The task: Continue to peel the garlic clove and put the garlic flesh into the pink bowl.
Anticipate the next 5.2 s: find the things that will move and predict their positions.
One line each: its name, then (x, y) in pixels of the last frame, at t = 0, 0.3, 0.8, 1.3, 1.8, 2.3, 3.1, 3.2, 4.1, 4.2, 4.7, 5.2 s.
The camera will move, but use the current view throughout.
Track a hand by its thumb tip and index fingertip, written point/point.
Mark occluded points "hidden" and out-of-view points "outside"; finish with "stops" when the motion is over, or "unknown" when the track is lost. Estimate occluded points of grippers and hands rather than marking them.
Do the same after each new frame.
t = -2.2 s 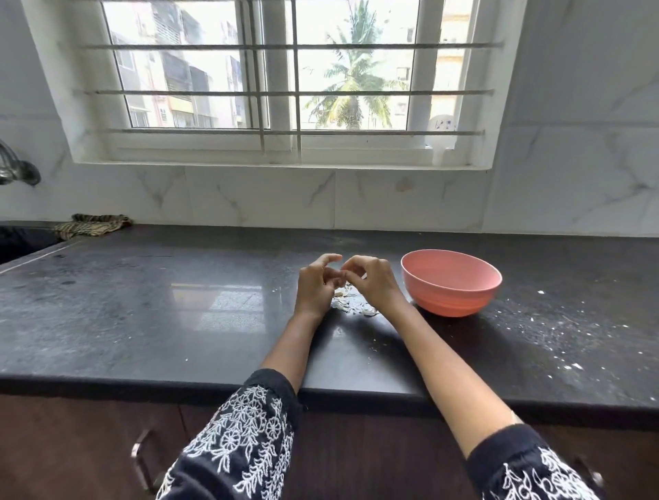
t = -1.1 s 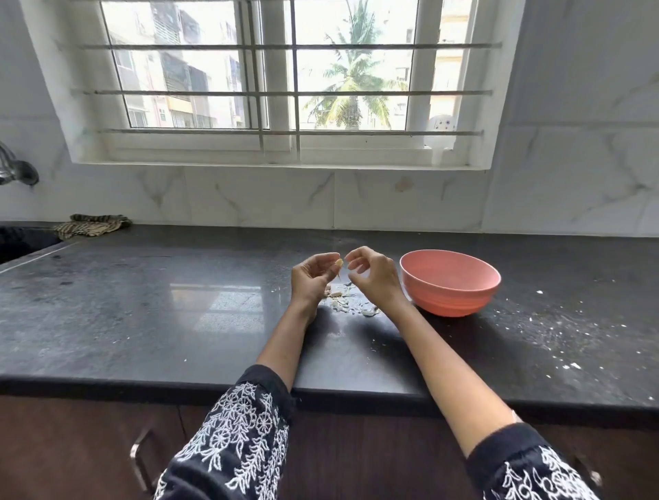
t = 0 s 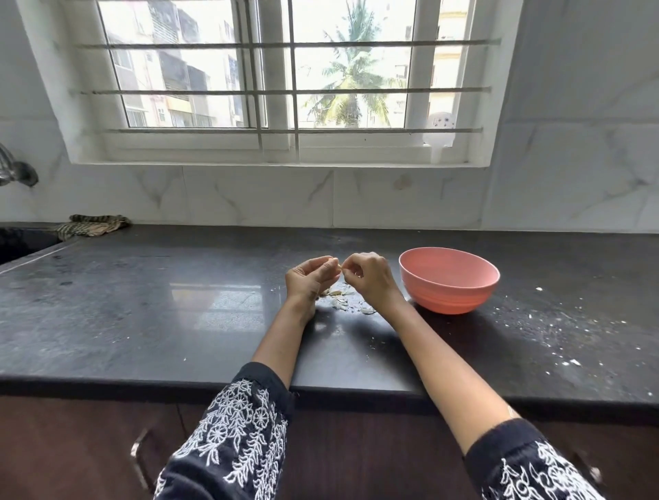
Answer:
garlic clove: (338, 266) (335, 263) (337, 262) (337, 265) (339, 265) (339, 269) (312, 259) (314, 259) (337, 263) (337, 263) (342, 267) (333, 261)
left hand: (337, 263)/(334, 261) (334, 261)/(332, 258) (335, 262)/(334, 258) (338, 265)/(336, 259) (345, 274)/(343, 263) (346, 275)/(344, 267) (319, 256)/(317, 251) (320, 256)/(318, 251) (341, 266)/(341, 259) (341, 267)/(342, 260) (342, 269)/(345, 265) (334, 258)/(335, 254)
right hand: (346, 271)/(343, 274) (343, 265)/(342, 268) (343, 265)/(342, 268) (344, 266)/(344, 269) (345, 272)/(346, 275) (365, 260)/(362, 263) (357, 256)/(361, 273) (353, 262)/(360, 275) (342, 263)/(343, 265) (341, 262)/(342, 264) (346, 265)/(350, 272) (357, 253)/(355, 260)

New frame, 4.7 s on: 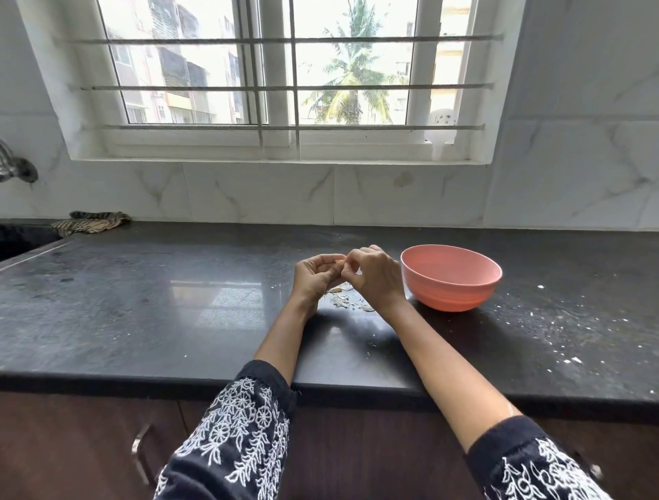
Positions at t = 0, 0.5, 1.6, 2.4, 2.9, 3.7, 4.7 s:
left hand: (343, 266)/(346, 262) (335, 255)/(336, 251) (341, 262)/(343, 256) (344, 270)/(344, 261) (342, 261)/(341, 256) (336, 254)/(346, 252) (340, 260)/(336, 252)
right hand: (347, 262)/(351, 269) (358, 250)/(356, 257) (340, 258)/(336, 255) (344, 260)/(347, 263) (347, 263)/(348, 266) (344, 259)/(346, 260) (336, 257)/(342, 258)

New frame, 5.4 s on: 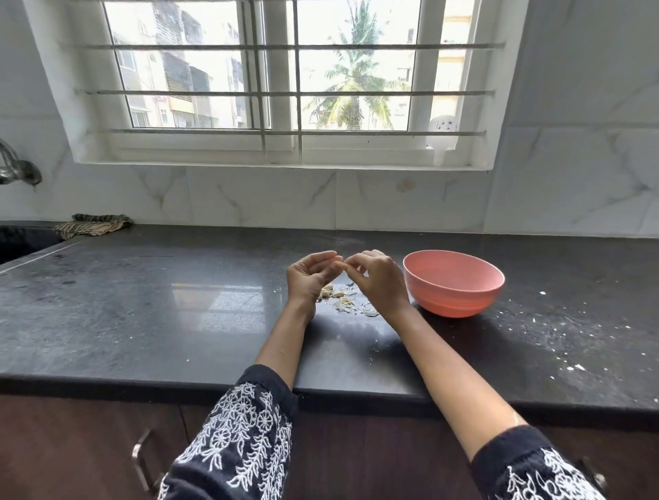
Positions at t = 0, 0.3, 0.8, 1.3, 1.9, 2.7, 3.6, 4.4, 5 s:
garlic clove: (339, 262) (342, 264) (340, 265) (339, 265) (342, 264) (343, 269) (343, 269) (366, 227) hidden
left hand: (343, 266)/(337, 257) (347, 267)/(340, 258) (344, 268)/(335, 254) (344, 268)/(342, 263) (349, 273)/(346, 262) (343, 266)/(345, 269) (341, 267)/(340, 273) (341, 242)/(352, 254) (410, 280)/(410, 264)
right hand: (343, 264)/(347, 271) (348, 264)/(354, 271) (341, 264)/(345, 265) (342, 266)/(346, 267) (347, 265)/(348, 266) (342, 267)/(345, 271) (346, 275)/(339, 264) (363, 228)/(365, 233) (470, 275)/(451, 272)

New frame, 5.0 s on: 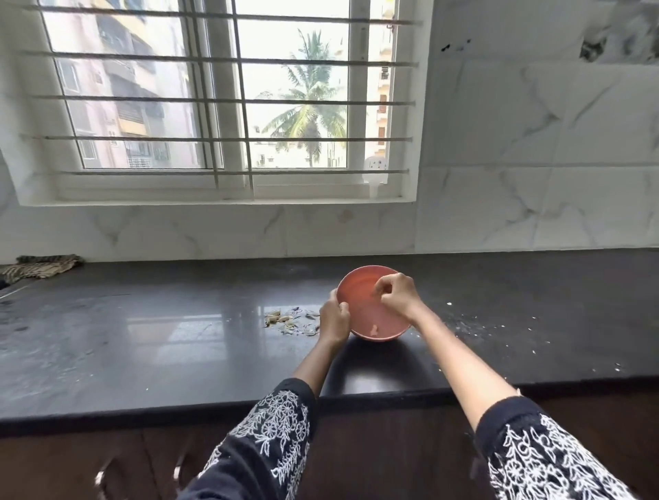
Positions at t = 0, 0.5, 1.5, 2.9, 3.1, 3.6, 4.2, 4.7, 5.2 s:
left hand: (340, 303)/(340, 289) (343, 297)/(343, 300) (265, 304)/(265, 304) (281, 300)/(283, 302) (280, 306)/(284, 303) (290, 303)/(293, 297) (295, 294)/(295, 295) (298, 297)/(298, 297) (297, 304)/(298, 301)
right hand: (386, 296)/(372, 294) (386, 306)/(373, 307) (284, 316)/(281, 319) (314, 289)/(306, 292) (315, 311)/(308, 315) (296, 303)/(296, 303) (295, 291)/(292, 288) (300, 295)/(296, 296) (306, 301)/(302, 301)

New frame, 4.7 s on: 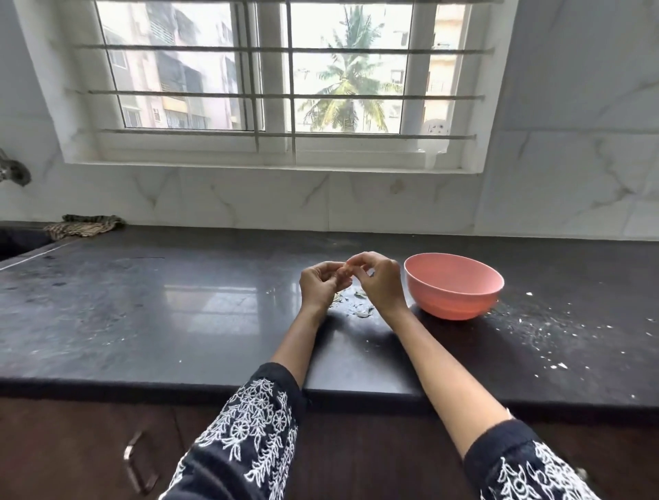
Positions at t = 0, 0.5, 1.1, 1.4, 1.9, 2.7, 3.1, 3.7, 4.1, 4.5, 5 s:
left hand: (349, 271)/(348, 271) (347, 279)/(347, 276) (340, 271)/(342, 269) (339, 272)/(342, 271) (339, 276)/(343, 275) (347, 273)/(350, 269) (338, 269)/(341, 267) (348, 272)/(355, 271) (349, 271)/(354, 268) (335, 268)/(342, 266) (344, 263)/(350, 263)

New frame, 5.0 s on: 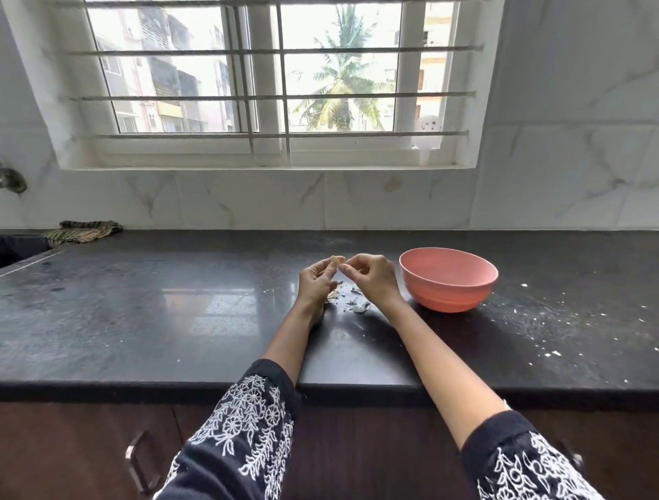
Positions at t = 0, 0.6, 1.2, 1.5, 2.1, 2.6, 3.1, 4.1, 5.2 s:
left hand: (339, 260)/(346, 260) (338, 264)/(337, 260) (341, 267)/(339, 265) (338, 265)/(336, 264) (333, 275)/(339, 274) (337, 278)/(342, 276) (334, 269)/(332, 264) (339, 270)/(339, 266) (338, 272)/(341, 268)
right hand: (340, 265)/(343, 269) (339, 264)/(342, 271) (343, 264)/(350, 273) (345, 263)/(344, 267) (343, 274)/(349, 280) (349, 266)/(352, 270) (352, 262)/(357, 270) (345, 266)/(345, 270) (358, 265)/(356, 266)

